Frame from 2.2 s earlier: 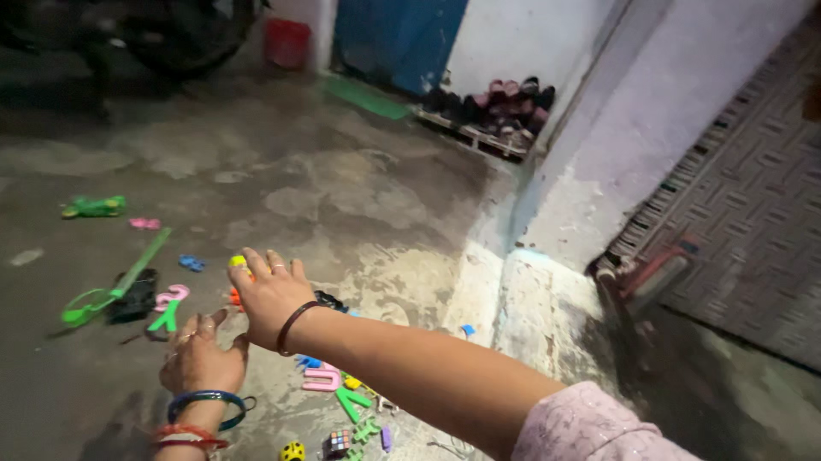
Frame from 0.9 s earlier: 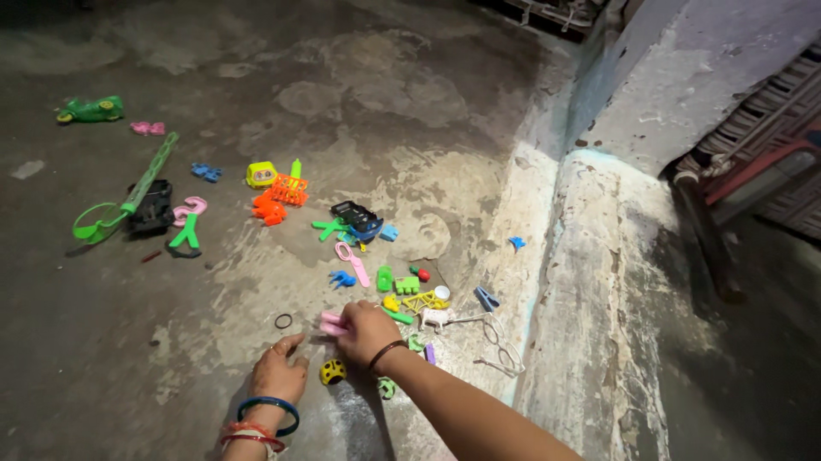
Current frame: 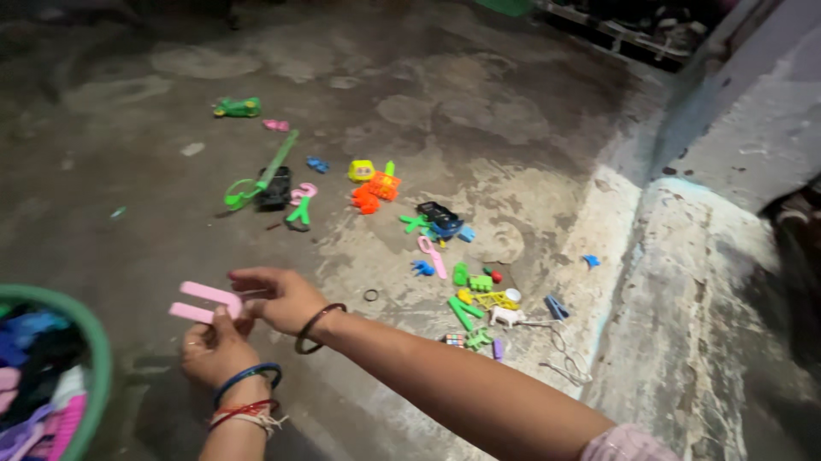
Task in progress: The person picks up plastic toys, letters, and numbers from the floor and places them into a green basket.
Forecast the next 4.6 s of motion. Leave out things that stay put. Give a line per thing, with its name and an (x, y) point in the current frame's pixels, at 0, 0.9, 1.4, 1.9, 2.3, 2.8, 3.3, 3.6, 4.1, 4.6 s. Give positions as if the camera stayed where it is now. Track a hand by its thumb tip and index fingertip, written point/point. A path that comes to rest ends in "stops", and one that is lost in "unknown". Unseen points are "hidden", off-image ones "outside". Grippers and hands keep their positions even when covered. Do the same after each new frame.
yellow ladybug toy with black spots: (413, 343) (413, 343) (372, 317) (333, 282) (335, 311) (327, 276) (323, 268) (335, 265) (325, 287) (246, 300)
left hand: (217, 306)/(221, 311) (328, 327)/(323, 308) (347, 311)/(349, 300) (314, 311)/(311, 297) (299, 301)/(297, 285) (296, 296)/(292, 278) (304, 290)/(301, 274) (312, 282)/(312, 263) (299, 292)/(299, 279) (249, 304)/(244, 287)
right hand: (249, 308)/(231, 274) (324, 314)/(315, 296) (374, 318)/(371, 303) (338, 284)/(329, 273) (341, 316)/(330, 302) (353, 261)/(339, 237) (327, 269)/(323, 266) (350, 259)/(331, 261) (331, 300)/(323, 281) (249, 305)/(241, 296)

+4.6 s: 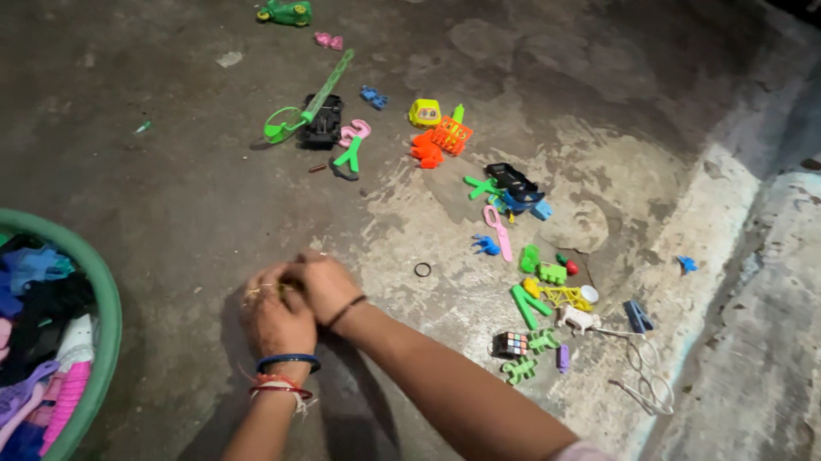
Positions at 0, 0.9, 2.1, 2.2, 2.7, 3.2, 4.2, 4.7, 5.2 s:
yellow ladybug toy with black spots: (287, 287) (339, 274) outside stops
small blue toy animal: (486, 245) (486, 245) (486, 245) (486, 245) (486, 245) (486, 245) (382, 260) (112, 291) hidden
left hand: (290, 288)/(285, 267) (281, 309)/(269, 279) (278, 314)/(248, 286) (279, 310)/(250, 283) (328, 294)/(309, 267) (421, 286)/(416, 259) (364, 263)/(365, 257) (140, 277)/(106, 269) outside
right hand: (290, 290)/(281, 277) (352, 293)/(344, 246) (308, 322)/(293, 263) (305, 319)/(298, 261) (357, 307)/(351, 253) (445, 287)/(448, 252) (388, 267)/(397, 250) (143, 307)/(110, 245) outside

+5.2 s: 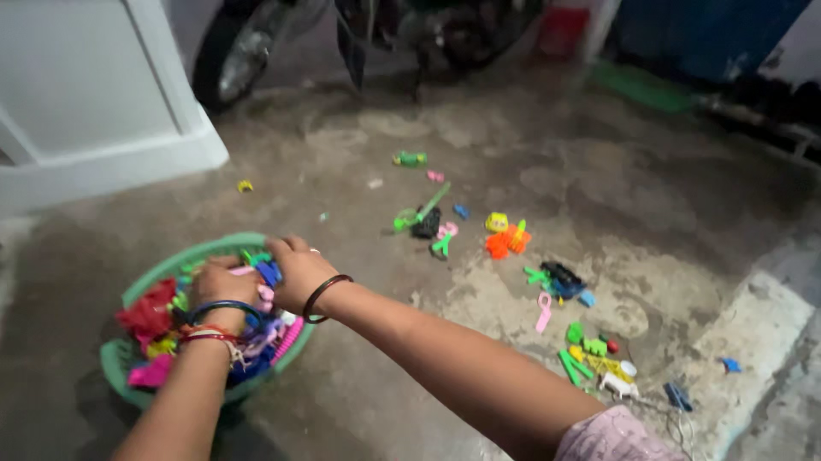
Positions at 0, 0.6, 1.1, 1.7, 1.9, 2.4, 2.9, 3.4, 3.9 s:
green bubble wand with fan: (425, 210) (425, 210) (425, 210) (425, 210) (433, 202) (424, 142) (356, 134) (239, 143) (197, 233)
left hand: (252, 275)/(242, 265) (320, 174)/(317, 167) (412, 210)/(406, 195) (416, 246)/(414, 233) (414, 234)/(413, 226) (423, 143)/(424, 145) (354, 123)/(348, 128) (255, 165)/(244, 164) (212, 205)/(204, 203)
right hand: (267, 292)/(268, 241) (341, 192)/(338, 158) (431, 229)/(429, 192) (439, 237)/(444, 212) (438, 238)/(445, 215) (419, 193)/(441, 172) (357, 141)/(366, 147) (259, 179)/(265, 165) (206, 273)/(206, 233)

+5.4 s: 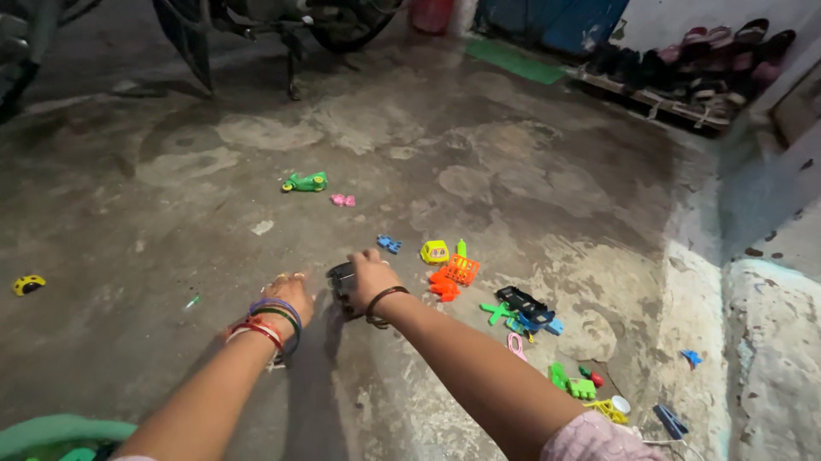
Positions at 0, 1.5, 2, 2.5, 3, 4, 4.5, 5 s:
black toy car: (345, 284) (299, 263) (215, 264) (33, 388) outside (100, 381) stops
green plastic basket: (64, 442) (64, 442) (64, 442) (64, 442) (64, 442) (106, 448) (71, 406) (45, 417)
left hand: (312, 296)/(299, 277) (299, 297)/(270, 247) (196, 296)/(167, 240) outside outside (151, 369)/(126, 337) (205, 309)/(180, 288) (197, 304)/(186, 297)
right hand: (353, 293)/(352, 256) (310, 299)/(321, 262) (221, 313)/(243, 292) outside outside (203, 355)/(226, 342) (221, 337)/(238, 327) (199, 337)/(194, 300)

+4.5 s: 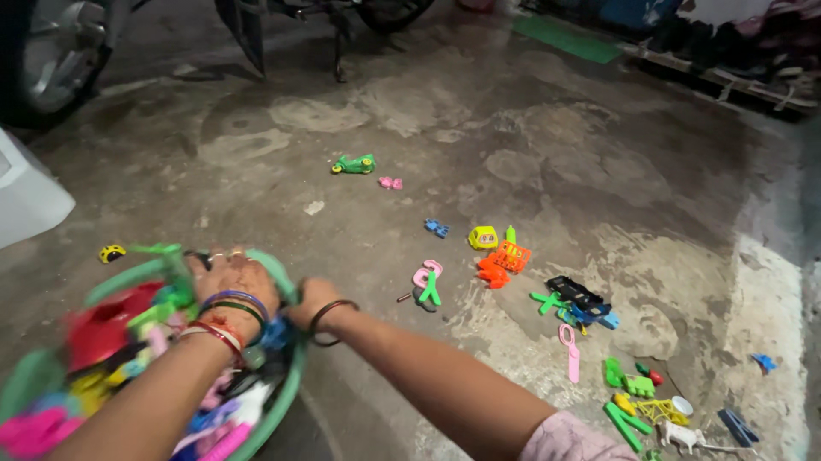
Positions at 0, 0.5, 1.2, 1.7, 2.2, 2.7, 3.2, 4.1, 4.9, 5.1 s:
yellow ladybug toy with black spots: (112, 254) (112, 254) (112, 254) (112, 254) (112, 254) (112, 254) (117, 253) (130, 250) (232, 239) (251, 237)
green plastic basket: (154, 365) (133, 372) stops
left hand: (272, 285)/(250, 265) (262, 281)/(251, 274) (262, 264)/(255, 260) (144, 253)/(135, 245) (147, 261)/(137, 263) (147, 248)/(132, 236) (146, 255)/(142, 252) (131, 244)/(120, 238) (152, 323)/(119, 311) (151, 322)/(125, 315)
right hand: (283, 314)/(298, 305) (264, 312)/(259, 277) (269, 280)/(274, 277) (165, 262)/(160, 253) (150, 290)/(158, 285) (138, 286)/(144, 242) (143, 282)/(165, 227) (123, 269)/(108, 221) (132, 353)/(113, 299) (157, 328)/(134, 297)

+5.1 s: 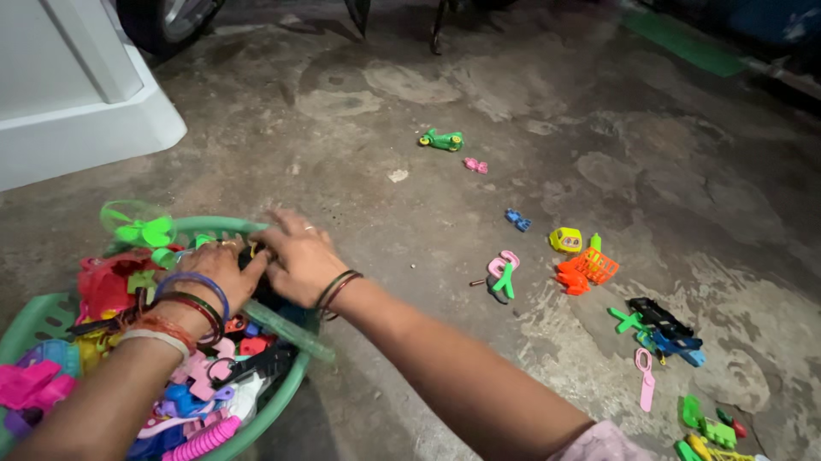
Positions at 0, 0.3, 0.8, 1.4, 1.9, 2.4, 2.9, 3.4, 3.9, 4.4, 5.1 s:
yellow ladybug toy with black spots: (353, 195) (377, 197) stops
green bubble wand with fan: (254, 311) (254, 311) (254, 311) (254, 311) (235, 152) (273, 275) (292, 223) stops
black toy car: (260, 266) (260, 266) (297, 220) (353, 211) (353, 197) (358, 199) (390, 214) stops
green plastic basket: (154, 352) (165, 340) (248, 296) (290, 261) stops
green plastic letter Y: (504, 280) (504, 280) (504, 280) (504, 280) (504, 280) (504, 280) (504, 280) (504, 280) (504, 280) (519, 277) (465, 203)
pink plastic number: (503, 262) (503, 262) (503, 262) (503, 262) (503, 262) (503, 262) (503, 262) (503, 262) (503, 262) (522, 262) hidden
left hand: (266, 261)/(240, 248) (260, 273)/(247, 245) (282, 219)/(277, 189) (360, 221)/(342, 181) (300, 177)/(300, 158) (302, 244)/(332, 210) (389, 199)/(404, 174) (484, 232)/(500, 192) (482, 282)/(479, 263) (501, 275)/(501, 264) (453, 210)/(448, 201)
right hand: (274, 269)/(258, 234) (287, 268)/(278, 233) (352, 241)/(355, 201) (368, 204)/(368, 200) (354, 219)/(351, 190) (349, 238)/(355, 213) (405, 225)/(414, 184) (510, 246)/(510, 205) (520, 288)/(523, 261) (514, 278)/(520, 280) (476, 224)/(470, 214)

